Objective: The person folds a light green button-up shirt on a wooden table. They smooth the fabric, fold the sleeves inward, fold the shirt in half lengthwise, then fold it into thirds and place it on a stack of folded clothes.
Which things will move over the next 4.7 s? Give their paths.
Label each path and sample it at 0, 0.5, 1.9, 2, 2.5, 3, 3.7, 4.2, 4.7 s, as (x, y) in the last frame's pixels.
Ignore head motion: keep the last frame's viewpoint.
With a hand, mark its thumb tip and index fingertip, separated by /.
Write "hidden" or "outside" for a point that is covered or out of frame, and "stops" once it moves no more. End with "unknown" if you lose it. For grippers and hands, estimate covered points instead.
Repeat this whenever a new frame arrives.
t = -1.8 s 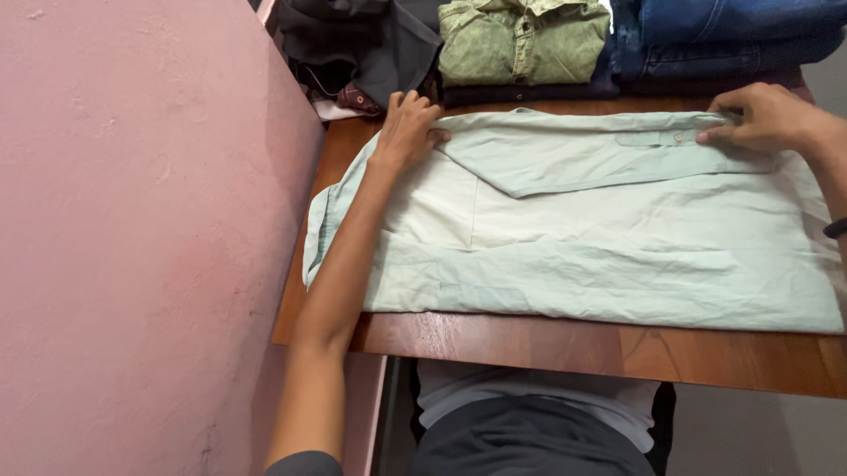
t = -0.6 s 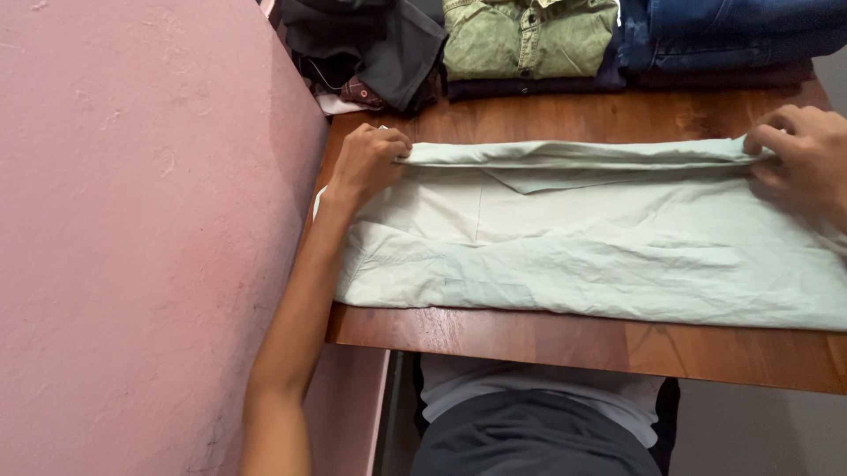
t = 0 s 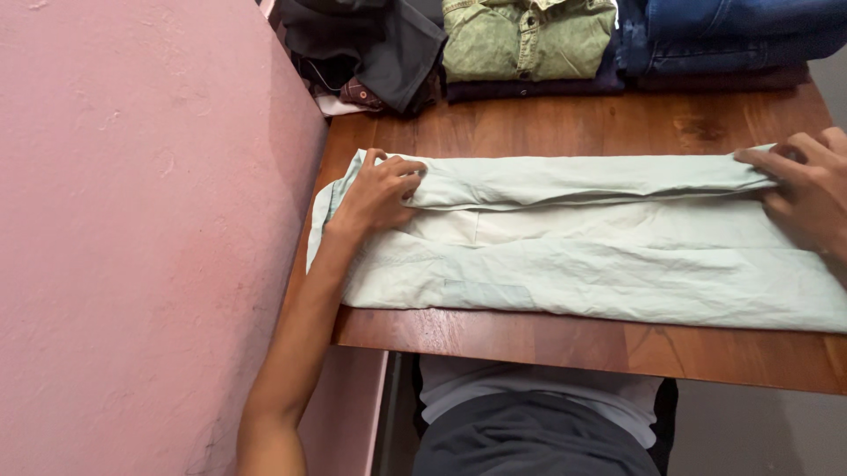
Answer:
left hand: (414, 208)/(405, 198) (413, 197)/(422, 168) (403, 208)/(418, 174) (406, 213)/(421, 179) (405, 209)/(418, 179) (391, 222)/(384, 216) (527, 205)/(516, 159) (523, 219)/(511, 167) (522, 218)/(510, 165)
right hand: (772, 189)/(751, 161) (791, 173)/(796, 146) (799, 229)/(800, 195) (781, 234)/(775, 202) (773, 209)/(772, 194) (802, 227)/(797, 203) (643, 203)/(646, 160) (769, 190)/(801, 157) (780, 173)/(791, 140)

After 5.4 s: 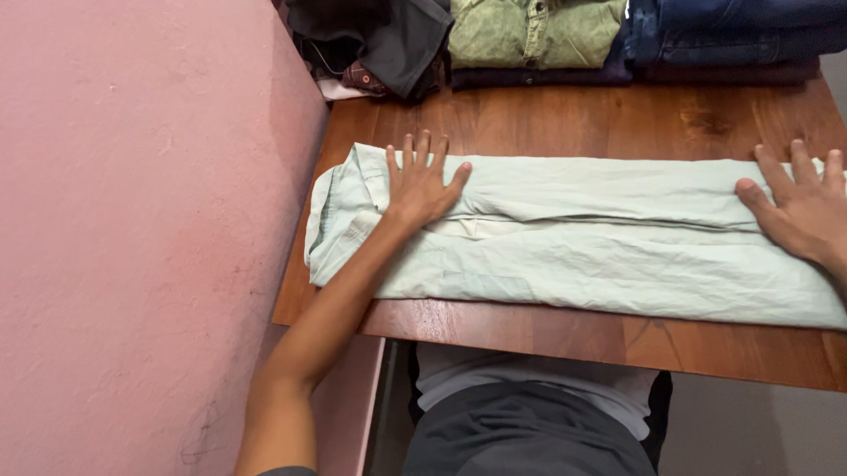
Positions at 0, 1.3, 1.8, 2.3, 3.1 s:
left hand: (468, 168)/(442, 137) (507, 223)/(509, 220) (555, 226)/(552, 167) (559, 254)/(558, 190) (557, 256)/(554, 193)
right hand: (739, 189)/(764, 150) (696, 231)/(714, 232) (592, 206)/(596, 168) (627, 221)/(651, 171) (768, 192)/(824, 146)

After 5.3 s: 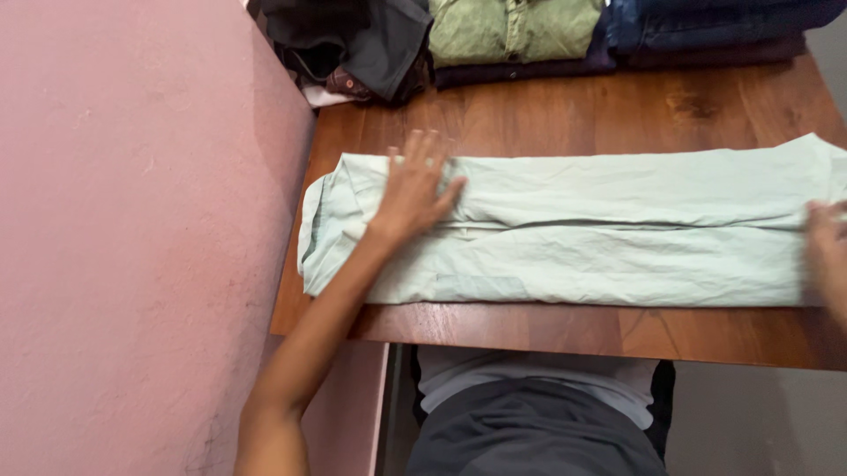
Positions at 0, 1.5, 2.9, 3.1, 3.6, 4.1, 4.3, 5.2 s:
light green button-up shirt: (573, 229) (572, 233) (583, 236) (584, 232) (581, 238) (553, 237) (533, 238) (525, 232)
left hand: (463, 179)/(444, 141) (759, 164)/(755, 138) (768, 151)/(795, 115) (768, 152)/(798, 111) (759, 153)/(780, 105) (684, 89)/(690, 93) (671, 110)/(674, 114) (641, 126)/(661, 110)

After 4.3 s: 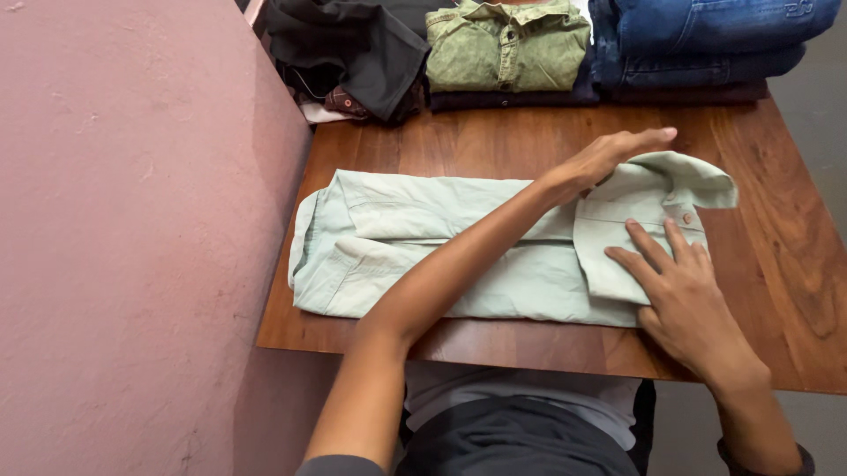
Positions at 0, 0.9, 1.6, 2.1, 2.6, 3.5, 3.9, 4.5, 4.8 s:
left hand: (658, 136)/(661, 140) (630, 150)/(648, 136) (628, 169)/(641, 153) (593, 182)/(617, 155) (612, 176)/(618, 141) (676, 173)/(652, 149) (664, 163)/(655, 144) (638, 157)/(641, 149) (636, 166)/(621, 152)
right hand: (653, 301)/(612, 247) (719, 307)/(674, 253) (668, 284)/(668, 239) (622, 216)/(649, 191) (674, 169)/(676, 170) (695, 159)/(704, 152) (701, 159)/(705, 155) (722, 159)/(724, 149) (717, 156)/(718, 151)

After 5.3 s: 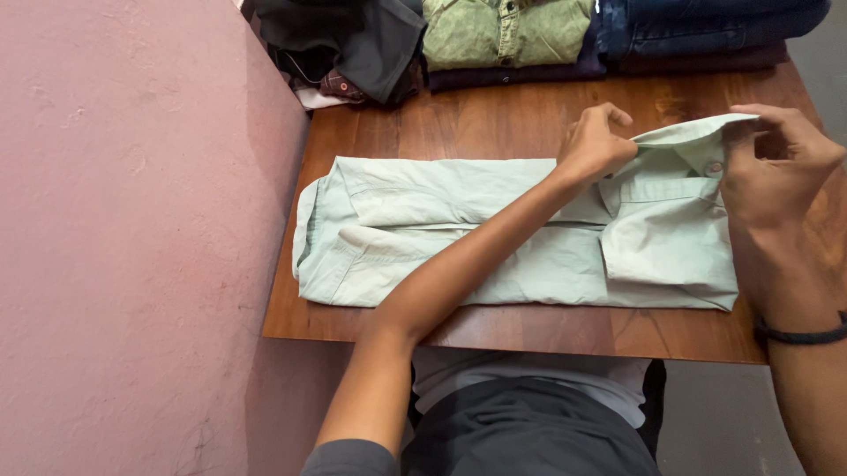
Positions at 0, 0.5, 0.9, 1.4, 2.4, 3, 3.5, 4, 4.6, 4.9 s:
light green button-up shirt: (516, 231) (518, 231) (516, 233) (514, 231) (516, 230) (557, 232) (564, 227) (567, 229) (566, 228) (541, 230)
left hand: (625, 148)/(619, 125) (618, 151)/(619, 156) (614, 162)/(622, 132) (583, 133)/(602, 113) (622, 150)/(625, 124) (751, 132)/(748, 101) (771, 252)/(767, 196) (763, 258)/(758, 195) (734, 246)/(717, 182) (679, 184)/(674, 178)
right hand: (740, 122)/(737, 116) (745, 125)/(747, 113) (753, 120)/(751, 113) (672, 168)/(664, 158) (692, 275)/(659, 211) outside/(839, 204) outside/(830, 194) outside/(841, 199) outside (718, 250)/(722, 180)

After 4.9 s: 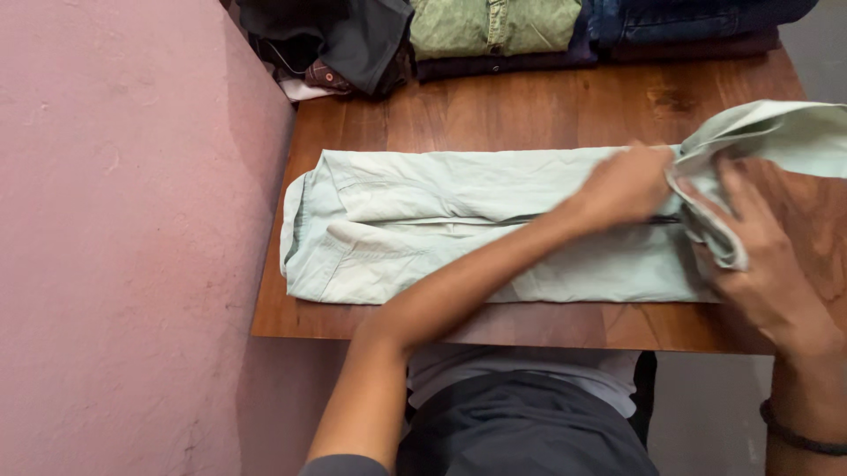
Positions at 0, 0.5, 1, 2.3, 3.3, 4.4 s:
light green button-up shirt: (529, 225) (509, 229) (506, 226) (509, 226) stops
left hand: (665, 177)/(660, 171) (650, 205)/(722, 103) (606, 130)/(630, 113) (603, 143)/(601, 92) (589, 146)/(578, 132) (626, 163)/(622, 162)
right hand: (703, 242)/(708, 173) (652, 273)/(626, 214) (660, 274)/(611, 213) (672, 157)/(656, 135) (639, 189)/(633, 180) (640, 209)/(641, 185)

